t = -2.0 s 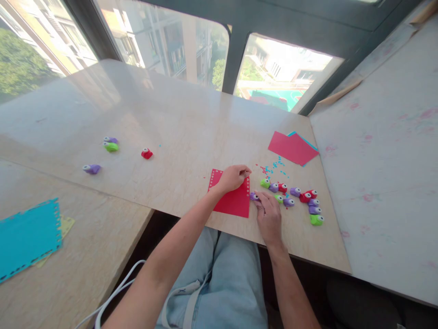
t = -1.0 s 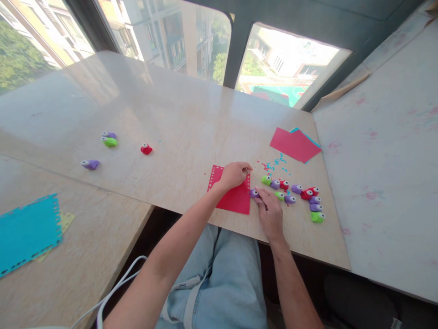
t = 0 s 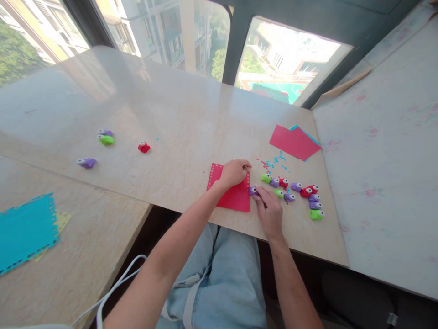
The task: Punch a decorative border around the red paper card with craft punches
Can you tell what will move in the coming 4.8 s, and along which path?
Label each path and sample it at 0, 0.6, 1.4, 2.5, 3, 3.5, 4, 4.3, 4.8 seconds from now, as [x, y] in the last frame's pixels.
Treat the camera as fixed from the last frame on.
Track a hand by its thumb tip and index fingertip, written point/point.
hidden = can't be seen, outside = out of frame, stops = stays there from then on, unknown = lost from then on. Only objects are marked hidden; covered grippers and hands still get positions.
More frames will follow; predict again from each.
left hand: [247, 168]/[251, 169] [247, 168]/[252, 169] [249, 169]/[252, 170] [239, 207]/[238, 198] [242, 209]/[237, 195] [232, 200]/[238, 189] [234, 202]/[239, 199] stops

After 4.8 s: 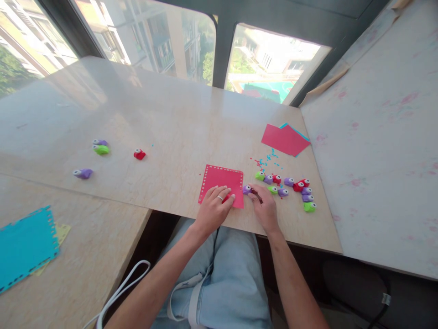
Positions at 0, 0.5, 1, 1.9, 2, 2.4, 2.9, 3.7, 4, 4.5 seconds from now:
left hand: [230, 202]/[234, 198] [230, 201]/[234, 198] [230, 202]/[236, 199] [233, 208]/[238, 199] [234, 210]/[237, 198] [235, 212]/[238, 199] [234, 210]/[238, 197] stops

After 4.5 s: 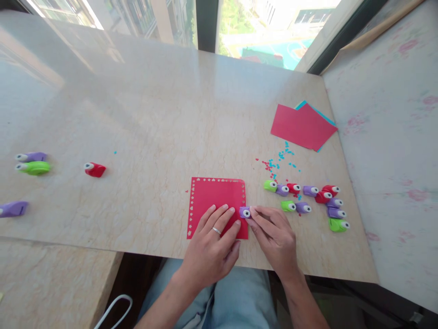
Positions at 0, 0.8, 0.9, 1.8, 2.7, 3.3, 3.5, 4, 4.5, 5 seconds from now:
purple craft punch: [245, 213] [246, 214] [246, 214] [247, 215] [247, 215] [247, 214] [247, 214] [246, 216] [251, 213] [275, 217]
red paper card with punched border: [218, 207] [217, 205] [218, 206] [218, 218] stops
left hand: [236, 241]/[242, 226] [236, 242]/[241, 228] [236, 243]/[241, 229] [188, 234]/[202, 227] [170, 216]/[178, 213] [173, 214]/[179, 211] [174, 214]/[181, 210] [176, 214]/[182, 209] stops
right hand: [253, 219]/[247, 210] [254, 223]/[252, 214] [255, 223]/[253, 214] [248, 213]/[257, 215] [245, 215]/[265, 219] [246, 214]/[266, 220] [248, 216]/[262, 222] [250, 220]/[256, 212] [249, 222]/[249, 207] [275, 227]/[274, 211]

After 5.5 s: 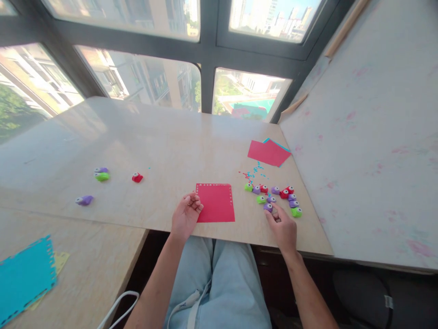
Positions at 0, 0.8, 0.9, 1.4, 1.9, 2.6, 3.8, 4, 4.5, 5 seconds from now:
red craft punch: [137, 177] [137, 177] [137, 177] [137, 177] [137, 177] [135, 182] [237, 213] [240, 213] [246, 215] [249, 211]
left hand: [189, 197]/[192, 195] [188, 198]/[189, 195] [187, 198]/[189, 195] [174, 198]/[175, 195] [130, 186]/[123, 184] [139, 182]/[131, 177] [234, 221]/[235, 210] [237, 221]/[242, 213] [235, 224]/[241, 209] [221, 189]/[221, 182]
right hand: [267, 210]/[270, 203] [264, 218]/[265, 220] [257, 219]/[258, 222] [251, 221]/[253, 223] [249, 220]/[252, 222] [247, 220]/[252, 221] [244, 222]/[238, 215] [243, 219]/[237, 212] [243, 217]/[247, 209] [243, 213]/[246, 208]

